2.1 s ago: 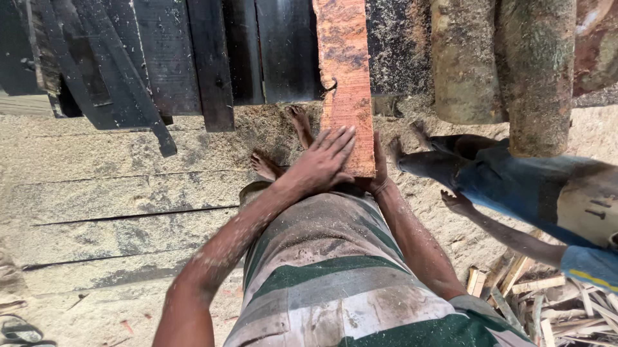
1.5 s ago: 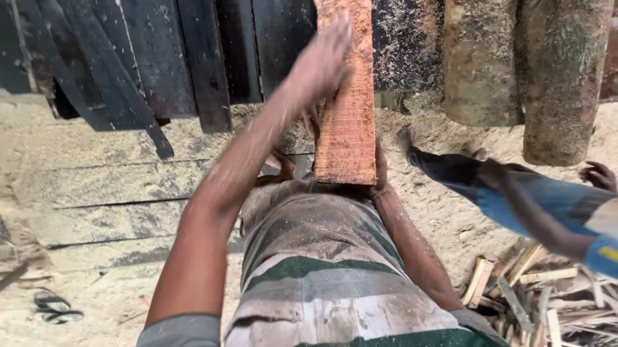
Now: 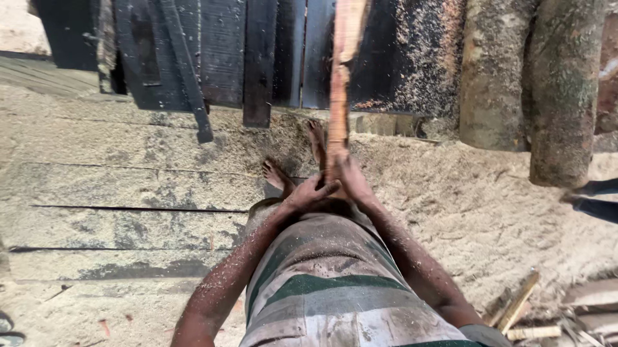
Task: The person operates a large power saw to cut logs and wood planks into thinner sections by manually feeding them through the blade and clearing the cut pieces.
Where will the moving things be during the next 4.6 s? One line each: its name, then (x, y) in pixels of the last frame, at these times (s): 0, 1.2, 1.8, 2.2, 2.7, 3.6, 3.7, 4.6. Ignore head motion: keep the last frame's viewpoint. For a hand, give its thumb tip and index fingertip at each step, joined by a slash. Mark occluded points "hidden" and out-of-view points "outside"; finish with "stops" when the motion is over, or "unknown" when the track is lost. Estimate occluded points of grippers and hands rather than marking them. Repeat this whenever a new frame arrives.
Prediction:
reddish wood slab: (343, 67) outside outside outside outside stops
long slim greenish log: (566, 82) (566, 82) (566, 82) (566, 82) (566, 82) outside outside outside
left hand: (337, 184)/(330, 169) (294, 69)/(302, 87) outside/(302, 13) outside (283, 101)/(281, 96) (267, 122)/(260, 132) (277, 130)/(269, 139) (462, 101)/(446, 116)
right hand: (342, 155)/(338, 159) (306, 82)/(315, 40) (355, 100)/(365, 78) (387, 95)/(395, 82) (378, 94)/(386, 82) (530, 117)/(510, 102) (553, 119)/(519, 100) (459, 129)/(507, 106)

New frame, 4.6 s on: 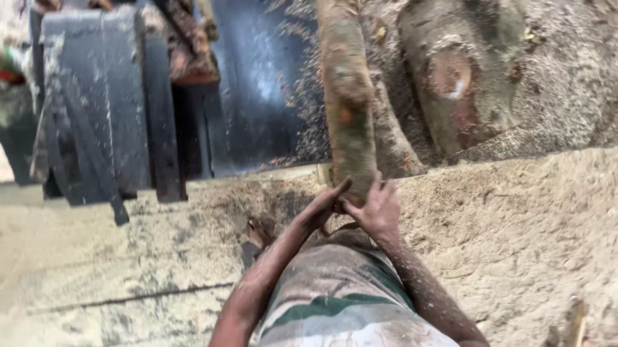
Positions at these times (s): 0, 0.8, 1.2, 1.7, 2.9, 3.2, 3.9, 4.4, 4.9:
long slim greenish log: (348, 87) (317, 131) (317, 129) (268, 180) (234, 116) (227, 94) (222, 77) (221, 84) (208, 64)
left hand: (339, 180)/(346, 192) (336, 229)/(329, 217) (346, 225)/(335, 206) (294, 283)/(284, 261) (275, 220)/(261, 210) (268, 192)/(257, 186) (260, 153)/(236, 157) (253, 158)/(238, 167) (250, 132)/(234, 152)
right hand: (343, 204)/(382, 174) (324, 205)/(353, 175) (323, 197)/(353, 174) (270, 253)/(302, 221) (246, 193)/(274, 163) (237, 164)/(262, 139) (227, 124)/(250, 109) (256, 143)/(267, 139) (249, 129)/(256, 122)

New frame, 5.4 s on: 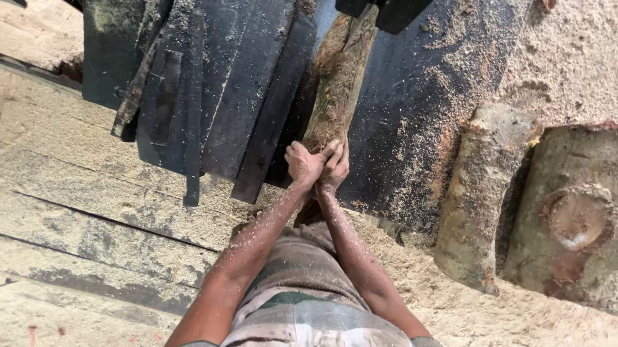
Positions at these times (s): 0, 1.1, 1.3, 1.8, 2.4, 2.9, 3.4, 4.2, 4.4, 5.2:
long slim greenish log: (341, 66) (346, 48) (355, 57) (374, 63) (401, 72) (391, 157) (321, 253) (335, 199) (348, 176) (355, 117)
left hand: (338, 147)/(299, 149) (337, 106)/(304, 101) (312, 168)/(300, 160) (252, 265)/(254, 266) (241, 323)/(236, 325) (273, 265)/(265, 246) outside/(283, 312) (311, 300)/(282, 250) (324, 275)/(297, 227) (353, 203)/(319, 166)
right hand: (341, 147)/(347, 137) (358, 88)/(366, 82) (371, 74)/(376, 70) (413, 39)/(407, 36) (307, 260)/(293, 237) (373, 206)/(409, 189) (284, 323)/(327, 301) (305, 263)/(335, 246) (319, 238)/(347, 224) (360, 173)/(364, 156)

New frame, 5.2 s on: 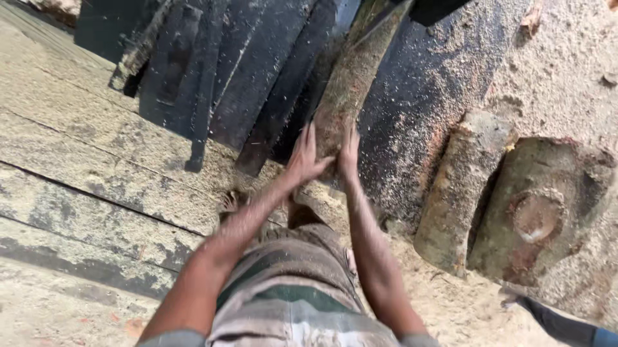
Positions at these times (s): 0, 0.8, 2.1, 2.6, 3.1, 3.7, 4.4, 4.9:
long slim greenish log: (353, 77) (363, 59) (365, 142) (268, 201) (249, 166) (286, 114) (307, 134) (332, 80)
left hand: (336, 159)/(311, 118) (349, 113)/(320, 93) (263, 234)/(257, 213) (205, 277)/(207, 252) (202, 257)/(185, 215) (269, 205)/(247, 154) (250, 200)/(256, 184) (289, 132)/(296, 111)
right hand: (348, 132)/(354, 120) (359, 110)/(368, 103) (348, 165)/(384, 164) (214, 232)/(271, 228) (210, 199)/(255, 195) (263, 144)/(305, 142) (280, 186)/(292, 173) (323, 123)/(328, 115)

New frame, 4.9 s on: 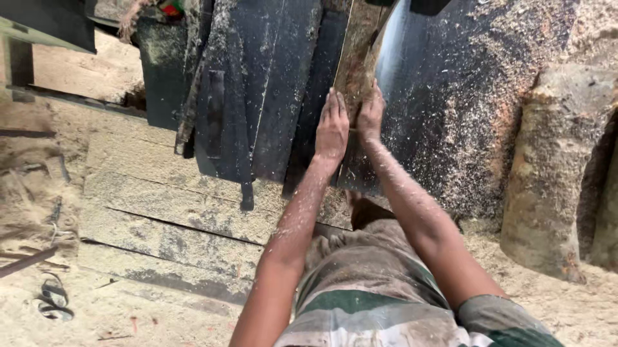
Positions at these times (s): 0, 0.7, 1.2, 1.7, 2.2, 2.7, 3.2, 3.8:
long slim greenish log: (360, 43) (420, 63) hidden hidden hidden hidden hidden hidden
short bent pale log: (552, 172) (552, 172) (525, 202) (528, 193) (486, 194) (399, 169) (376, 195) (360, 197)
left hand: (337, 116)/(335, 93) (339, 253)/(339, 239) (350, 270)/(347, 257) (514, 279)/(489, 269) (434, 248)/(421, 244) (356, 252)/(346, 237) (350, 258)/(361, 250) (346, 289)/(343, 265)
right hand: (369, 92)/(373, 81) (439, 250)/(484, 258) (558, 319)/(518, 295) (571, 275)/(545, 262) (482, 285)/(459, 261) (388, 259)/(390, 227) (379, 276)/(395, 246) (363, 280)/(381, 255)

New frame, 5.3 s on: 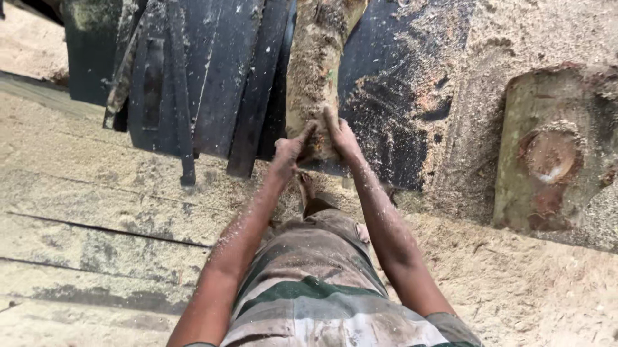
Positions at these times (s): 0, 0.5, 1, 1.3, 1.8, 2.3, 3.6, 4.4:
short bent pale log: (315, 67) (318, 53) (318, 31) (310, 23) (307, 31) (314, 12) (344, 78) (319, 171)
left hand: (310, 131)/(310, 140) (322, 124)/(327, 129) (326, 91)/(332, 97) (318, 99)/(327, 107) (323, 96)/(334, 96) (316, 89)/(316, 84) (318, 192)/(294, 171) (285, 224)/(291, 215)
right hand: (329, 117)/(336, 124) (331, 112)/(349, 115) (334, 87)/(346, 95) (327, 76)/(341, 86) (332, 77)/(339, 86) (338, 32)/(344, 43) (388, 127)/(379, 128) (304, 234)/(336, 216)

